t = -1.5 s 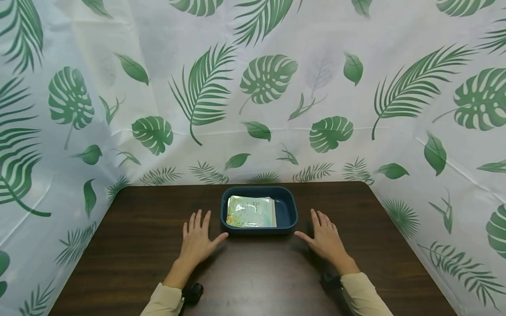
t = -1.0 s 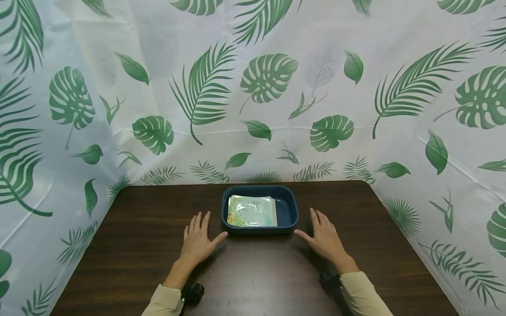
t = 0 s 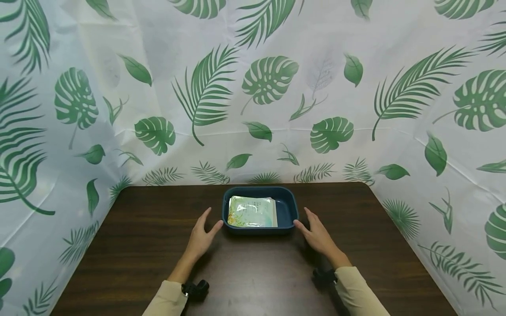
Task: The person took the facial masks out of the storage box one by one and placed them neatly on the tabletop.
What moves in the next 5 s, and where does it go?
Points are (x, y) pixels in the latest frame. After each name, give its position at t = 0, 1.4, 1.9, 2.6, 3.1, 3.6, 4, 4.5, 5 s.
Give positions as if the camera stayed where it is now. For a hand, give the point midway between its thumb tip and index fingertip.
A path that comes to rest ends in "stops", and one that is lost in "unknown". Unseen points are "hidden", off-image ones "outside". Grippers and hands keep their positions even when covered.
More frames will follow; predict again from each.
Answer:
dark blue plastic storage box: (261, 210) (260, 210) (260, 210) (259, 210) (242, 209) (216, 216) (208, 222) stops
green and yellow facial mask packet: (251, 212) (251, 212) (251, 212) (250, 212) (233, 213) (207, 220) (201, 225) stops
left hand: (225, 213) (234, 209) (235, 209) (231, 210) (214, 212) (185, 219) (178, 224) stops
right hand: (309, 213) (305, 209) (304, 209) (303, 209) (287, 210) (262, 215) (255, 220) stops

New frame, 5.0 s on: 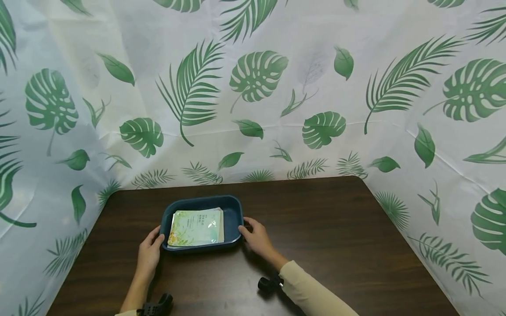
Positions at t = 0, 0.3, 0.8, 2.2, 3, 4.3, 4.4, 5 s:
green and yellow facial mask packet: (195, 227) (195, 227) (195, 227) (195, 227) (192, 228) (194, 223) (195, 221) (208, 208)
right hand: (250, 222) (251, 220) (253, 205) (225, 220) (220, 223) (223, 217) (224, 215) (236, 202)

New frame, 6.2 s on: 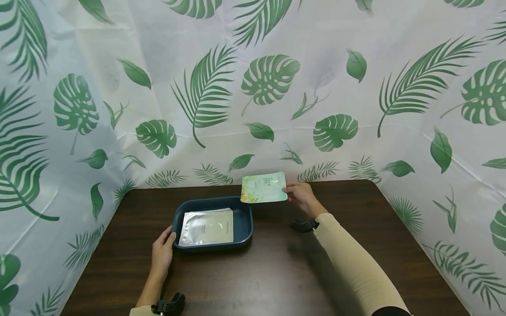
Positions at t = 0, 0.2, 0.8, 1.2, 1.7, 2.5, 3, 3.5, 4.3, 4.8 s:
green and yellow facial mask packet: (264, 188) (272, 186) (277, 197) (276, 200) stops
right hand: (291, 187) (298, 187) (303, 195) (301, 197) (304, 199) (298, 190) (281, 188) (261, 193) (242, 205) (236, 221)

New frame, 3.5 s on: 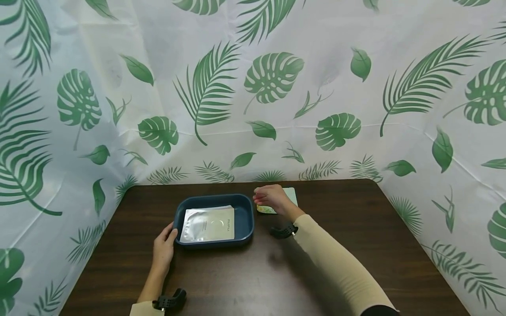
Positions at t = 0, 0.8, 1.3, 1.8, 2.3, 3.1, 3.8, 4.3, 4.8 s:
cream and silver facial mask packet: (208, 225) (208, 225) (208, 225) (207, 226) (206, 226) (207, 221) (218, 212) (233, 201) (258, 191)
right hand: (263, 191) (243, 203) (237, 219) (236, 220) (234, 224) (236, 215) (246, 204) (261, 194) (284, 187)

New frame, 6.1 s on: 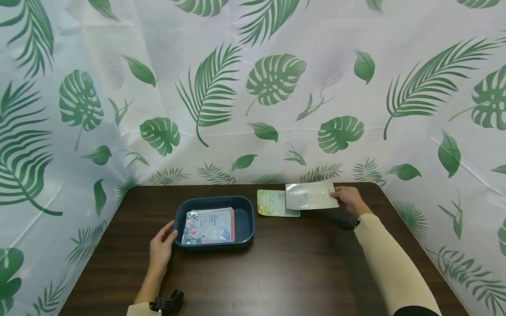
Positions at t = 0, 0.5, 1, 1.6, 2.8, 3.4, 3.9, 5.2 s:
cream and silver facial mask packet: (311, 195) (318, 202) (321, 205) stops
right hand: (338, 192) (346, 199) (351, 203) (352, 199) (302, 189) (274, 190) (254, 196) (234, 223)

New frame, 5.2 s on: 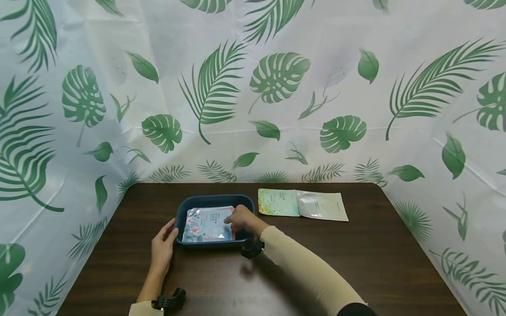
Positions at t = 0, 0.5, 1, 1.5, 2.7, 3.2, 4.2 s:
blue floral facial mask packet: (208, 225) (208, 225) (208, 225) (205, 225) (215, 217) (226, 207) (265, 199)
right hand: (235, 222) (233, 222) (238, 220) (234, 222) (242, 208) (253, 199) (294, 195)

